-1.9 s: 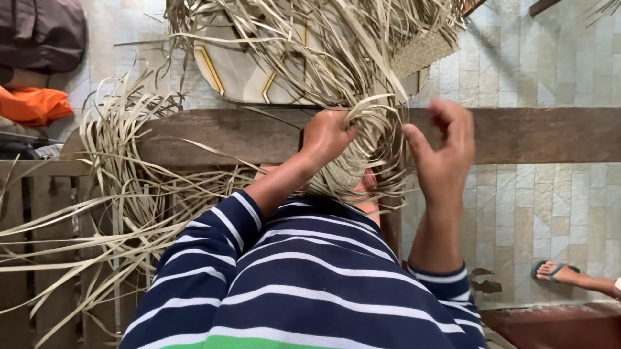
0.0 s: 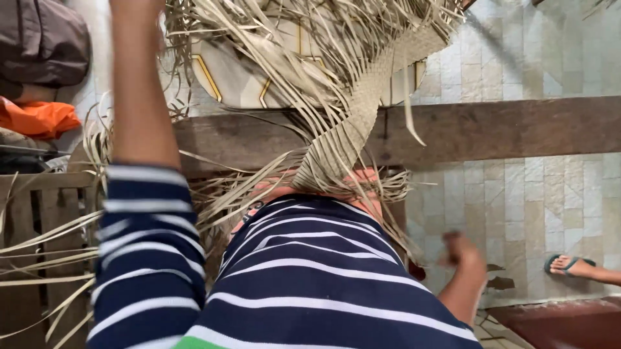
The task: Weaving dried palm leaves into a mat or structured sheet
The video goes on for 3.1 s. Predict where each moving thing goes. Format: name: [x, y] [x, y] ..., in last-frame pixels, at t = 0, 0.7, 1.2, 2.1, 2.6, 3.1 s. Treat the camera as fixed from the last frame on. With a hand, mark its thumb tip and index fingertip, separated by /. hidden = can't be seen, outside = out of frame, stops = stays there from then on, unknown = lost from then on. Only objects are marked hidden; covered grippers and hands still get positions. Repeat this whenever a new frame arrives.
partly woven palm leaf mat: [361, 114] [362, 113] [366, 113] [368, 119] [374, 120] [368, 124]
right hand: [442, 242]/[446, 237] [352, 133]/[355, 125] [354, 124]/[361, 116] [340, 126]/[346, 127] [348, 77]/[346, 73] [356, 113]/[353, 113]

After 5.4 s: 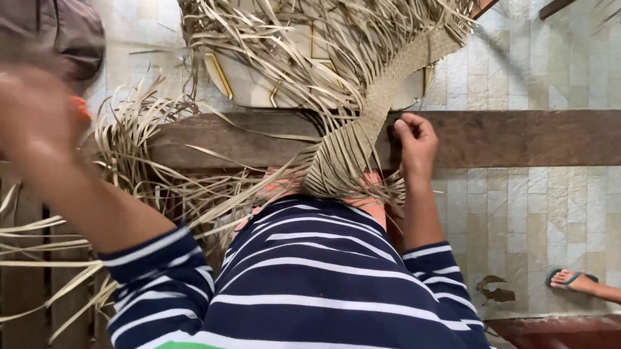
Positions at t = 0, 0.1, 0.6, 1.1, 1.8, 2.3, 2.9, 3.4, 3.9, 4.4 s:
left hand: [76, 112]/[71, 116] [184, 125]/[180, 117] [352, 134]/[348, 135] [295, 155]/[290, 154] [351, 123]/[350, 127] [300, 116]/[300, 122] [343, 138]/[323, 140] [378, 139]/[359, 123] outside/[320, 22] [321, 154]/[323, 147]
right hand: [397, 121]/[400, 116] [393, 120]/[395, 115] [376, 121]/[377, 123] [378, 118]/[385, 118] [370, 120]/[372, 121] [364, 121]/[368, 128] [362, 119]/[363, 125] [366, 133]/[369, 136] [372, 125]/[372, 129] [381, 130]/[378, 135]

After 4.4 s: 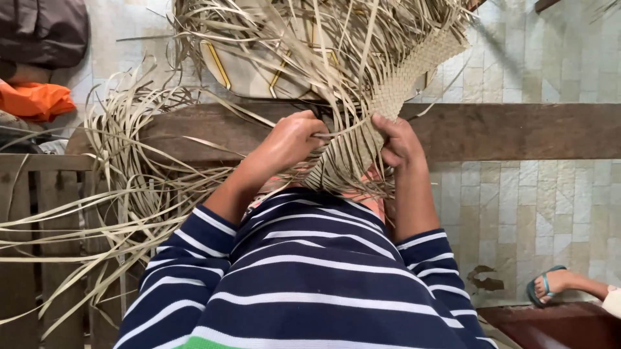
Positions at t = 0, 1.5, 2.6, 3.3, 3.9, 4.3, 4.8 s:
left hand: [322, 145]/[324, 138] [360, 131]/[354, 123] [354, 132]/[341, 124] [364, 101]/[356, 91] [365, 97]/[360, 83] [333, 134]/[325, 125] [337, 132]/[332, 127]
right hand: [382, 122]/[379, 127] [359, 125]/[367, 120] [355, 126]/[363, 123] [353, 130]/[366, 137] [359, 133]/[366, 128] [361, 128]/[370, 125] [367, 126]/[374, 130]

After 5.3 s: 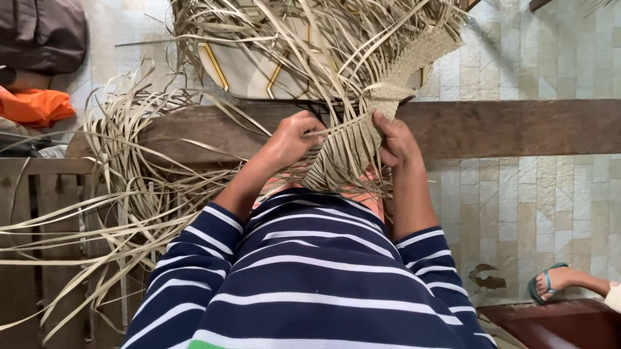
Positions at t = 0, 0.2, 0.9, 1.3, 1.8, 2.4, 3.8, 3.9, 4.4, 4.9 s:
left hand: [322, 141]/[325, 132] [319, 139]/[316, 134] [334, 136]/[330, 126] [336, 140]/[340, 121] [330, 139]/[328, 132] [335, 149]/[335, 142] [332, 143]/[335, 137] [331, 143]/[333, 138] [339, 147]/[338, 144] [333, 141]/[334, 142]
right hand: [381, 121]/[378, 130] [386, 119]/[381, 128] [382, 118]/[377, 124] [380, 118]/[375, 122] [379, 121]/[378, 123] [381, 118]/[381, 119] [335, 131]/[335, 134] [329, 130]/[332, 134] [328, 126]/[323, 123] [337, 166]/[338, 162]

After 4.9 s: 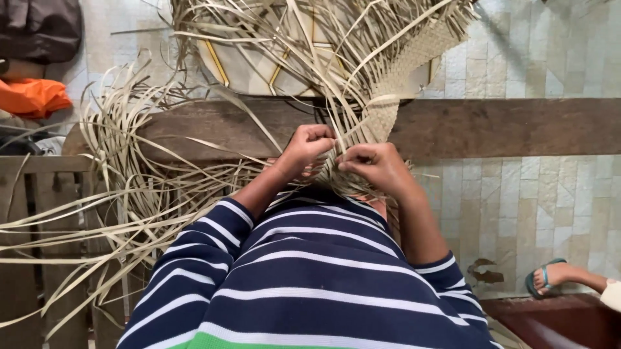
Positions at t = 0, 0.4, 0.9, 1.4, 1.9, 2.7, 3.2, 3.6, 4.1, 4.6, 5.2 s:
left hand: [335, 141]/[337, 142] [335, 146]/[339, 147] [333, 140]/[337, 135] [344, 142]/[347, 136] [341, 140]/[340, 138] [355, 143]/[356, 146] [350, 144]/[350, 138] [347, 141]/[347, 133] [347, 133]/[349, 126] [348, 132]/[352, 126] [360, 145]/[360, 142]
right hand: [340, 169]/[340, 165] [388, 184]/[399, 175] [385, 131]/[390, 129] [379, 139]/[382, 133] [383, 137]/[384, 131] [356, 161]/[360, 158] [366, 115]/[365, 114] [344, 130]/[346, 127] [358, 143]/[364, 142] [392, 145]/[412, 123] [364, 137]/[365, 147]

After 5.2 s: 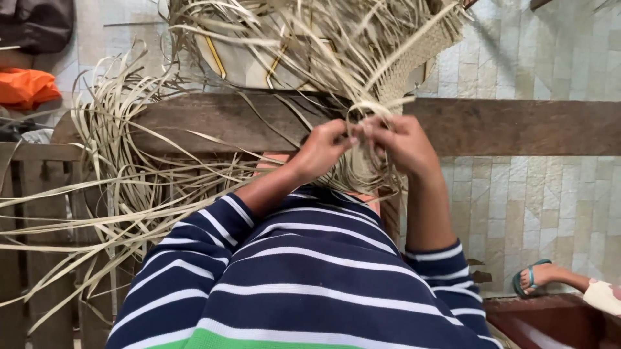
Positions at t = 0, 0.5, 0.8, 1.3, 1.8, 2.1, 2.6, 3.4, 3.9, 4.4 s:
left hand: [356, 139]/[356, 136] [348, 123]/[348, 124] [349, 126]/[351, 122] [353, 134]/[355, 125] [352, 129]/[350, 128] [356, 127]/[354, 126] [356, 135]/[357, 126] [353, 126]/[356, 122] [358, 128]/[359, 127] [361, 135]/[358, 133]
right hand: [361, 130]/[362, 139] [355, 120]/[359, 116] [352, 127]/[365, 131] [358, 103]/[362, 100] [377, 161]/[389, 135] [351, 147]/[362, 145] [351, 120]/[356, 117] [359, 154]/[361, 147] [360, 148]/[370, 148] [356, 129]/[358, 124]

